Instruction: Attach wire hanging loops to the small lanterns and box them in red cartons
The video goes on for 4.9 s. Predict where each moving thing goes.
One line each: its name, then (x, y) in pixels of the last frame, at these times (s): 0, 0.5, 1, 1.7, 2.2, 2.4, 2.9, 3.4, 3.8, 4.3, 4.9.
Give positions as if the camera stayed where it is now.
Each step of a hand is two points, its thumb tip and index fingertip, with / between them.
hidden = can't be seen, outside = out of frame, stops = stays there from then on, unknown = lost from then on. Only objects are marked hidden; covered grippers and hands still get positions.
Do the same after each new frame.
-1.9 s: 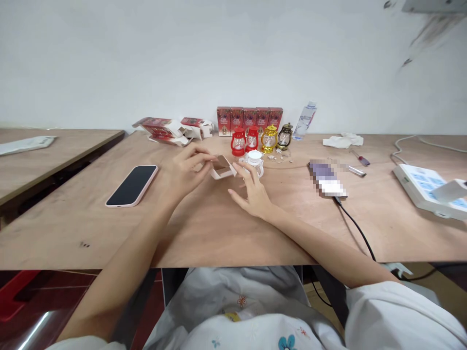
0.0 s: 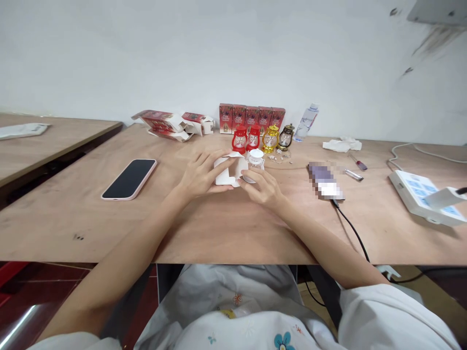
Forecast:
red printed carton: (227, 169) (226, 170) (226, 173) (214, 174) (213, 174) (214, 174) (214, 174) (216, 172) (223, 169) (227, 174) (220, 159)
left hand: (232, 188)/(235, 162) (232, 186)/(235, 166) (234, 186)/(238, 167) (233, 185)/(232, 175) (237, 188)/(233, 178) (237, 188)/(232, 179) (241, 192)/(235, 180) (239, 197)/(231, 181) (233, 185)/(234, 161) (232, 184)/(233, 167) (230, 166)/(208, 133)
right hand: (241, 183)/(235, 187) (242, 186)/(231, 186) (242, 183)/(238, 172) (235, 185)/(240, 175) (234, 184)/(239, 168) (235, 182)/(238, 168) (233, 182)/(239, 169) (233, 187)/(233, 166) (237, 181)/(235, 161) (237, 182)/(238, 166) (226, 194)/(219, 198)

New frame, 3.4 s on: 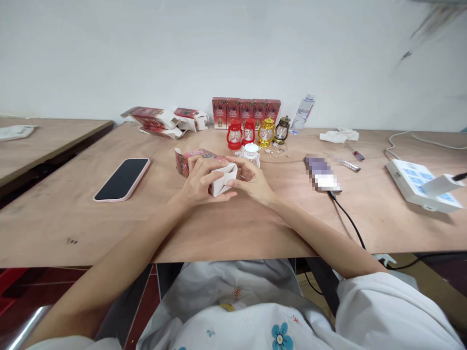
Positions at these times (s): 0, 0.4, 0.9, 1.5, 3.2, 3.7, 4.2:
red printed carton: (209, 169) (216, 165) (220, 170) (213, 155) hidden (230, 171) (235, 182)
small white lantern: (250, 156) (250, 156) (250, 156) (250, 156) (228, 144) (230, 162) hidden
left hand: (235, 194)/(225, 178) (228, 182)/(227, 157) (226, 180)/(226, 163) (223, 162)/(198, 129) unknown
right hand: (227, 184)/(226, 162) (231, 178)/(228, 157) (231, 178)/(231, 161) (221, 191)/(215, 195) (222, 154)/(226, 138) (240, 134)/(227, 134) (228, 155)/(223, 123)

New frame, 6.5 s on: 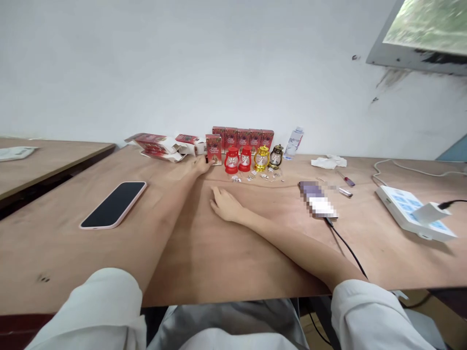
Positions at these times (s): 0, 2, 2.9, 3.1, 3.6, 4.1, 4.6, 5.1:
small red lantern: (232, 160) hidden (205, 188) (207, 190) (207, 191) (213, 192) (223, 197) (225, 203)
right hand: (213, 201)/(211, 190) (237, 219)/(225, 208) (247, 201)/(238, 200) (242, 206)/(237, 203) (239, 209)/(238, 210) (230, 207)/(233, 210) (239, 199)/(239, 200) (235, 207)/(231, 209)

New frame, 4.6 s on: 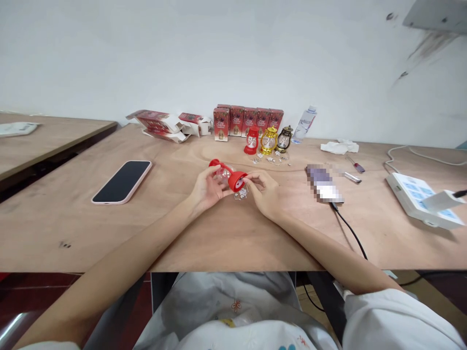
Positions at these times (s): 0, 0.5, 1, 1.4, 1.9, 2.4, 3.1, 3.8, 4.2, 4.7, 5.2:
small red lantern: (229, 177) (230, 183) (221, 178) (219, 178) (223, 181) (230, 185) (220, 177) (229, 183) (229, 182) (220, 177) (221, 177)
small white battery cover: (244, 193) (244, 193) (244, 193) (244, 193) (244, 193) hidden hidden hidden hidden (245, 191) (244, 183)
left hand: (224, 166)/(226, 169) (224, 169)/(231, 175) (211, 166)/(228, 169) (209, 166)/(226, 169) (213, 167)/(226, 171) (221, 170)/(233, 178) (207, 166)/(225, 168) (218, 170)/(231, 176) (217, 170)/(231, 175) (208, 166)/(224, 167) (209, 166)/(223, 168)
right hand: (245, 179)/(244, 181) (240, 187)/(236, 189) (246, 184)/(241, 182) (242, 198)/(239, 197) (246, 181)/(242, 182) (239, 186)/(236, 187) (241, 192)/(240, 193) (240, 184)/(238, 186) (236, 187)/(234, 185) (242, 190)/(243, 181) (243, 187)/(244, 188)

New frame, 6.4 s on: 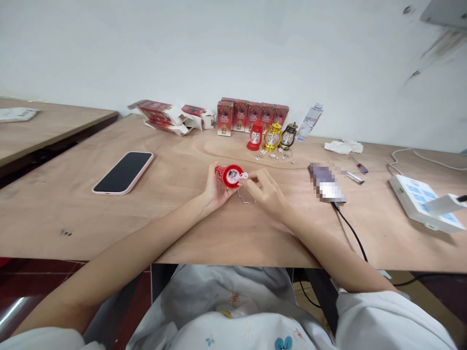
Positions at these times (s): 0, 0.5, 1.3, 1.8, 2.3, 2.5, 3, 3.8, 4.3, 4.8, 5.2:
small red lantern: (229, 175) (231, 177) (233, 177) (235, 176) (233, 175) (233, 175) (236, 176) (236, 177) (240, 178) (238, 174) (236, 176)
left hand: (218, 163)/(233, 166) (220, 166)/(236, 170) (222, 165)/(234, 171) (226, 164)/(237, 169) (223, 162)/(232, 171) (225, 161)/(231, 170) (224, 164)/(237, 170) (227, 165)/(241, 169) (228, 163)/(239, 170) (222, 161)/(239, 165) (221, 162)/(236, 168)
right hand: (243, 183)/(237, 186) (242, 188)/(233, 189) (241, 185)/(236, 186) (242, 181)/(241, 178) (242, 183)/(241, 187) (242, 183)/(241, 187) (243, 185)/(238, 186) (243, 181)/(240, 179) (238, 183)/(246, 170) (233, 189)/(241, 175) (234, 188)/(240, 176)

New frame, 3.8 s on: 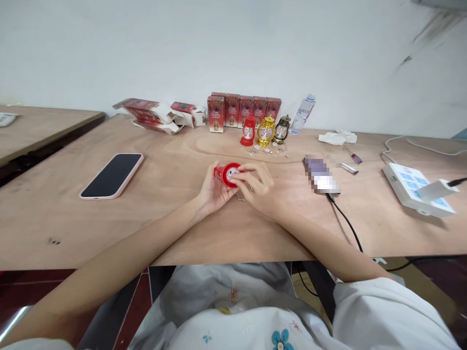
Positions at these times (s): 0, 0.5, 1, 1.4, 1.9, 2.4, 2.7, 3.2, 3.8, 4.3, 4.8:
small white battery cover: (233, 175) (237, 177) (234, 174) (234, 174) (224, 172) (225, 173) (226, 174) (230, 177) stops
small clear plastic tab: hidden hidden (251, 184) (251, 184) (251, 184) (252, 185) (253, 184) (236, 177) stops
left hand: (219, 163)/(233, 166) (220, 161)/(231, 167) (213, 158)/(230, 162) (212, 160)/(228, 165) (207, 158)/(214, 164) (209, 158)/(215, 164) (212, 157)/(216, 165) (215, 160)/(224, 167) stops
right hand: (235, 178)/(232, 176) (230, 180)/(238, 167) (225, 186)/(232, 172) (226, 186)/(232, 173) (256, 178)/(247, 175) (252, 187)/(252, 187) (250, 186)/(255, 188) (237, 178)/(237, 184) (238, 179)/(237, 185) (235, 179)/(234, 183) (233, 177)/(234, 178)

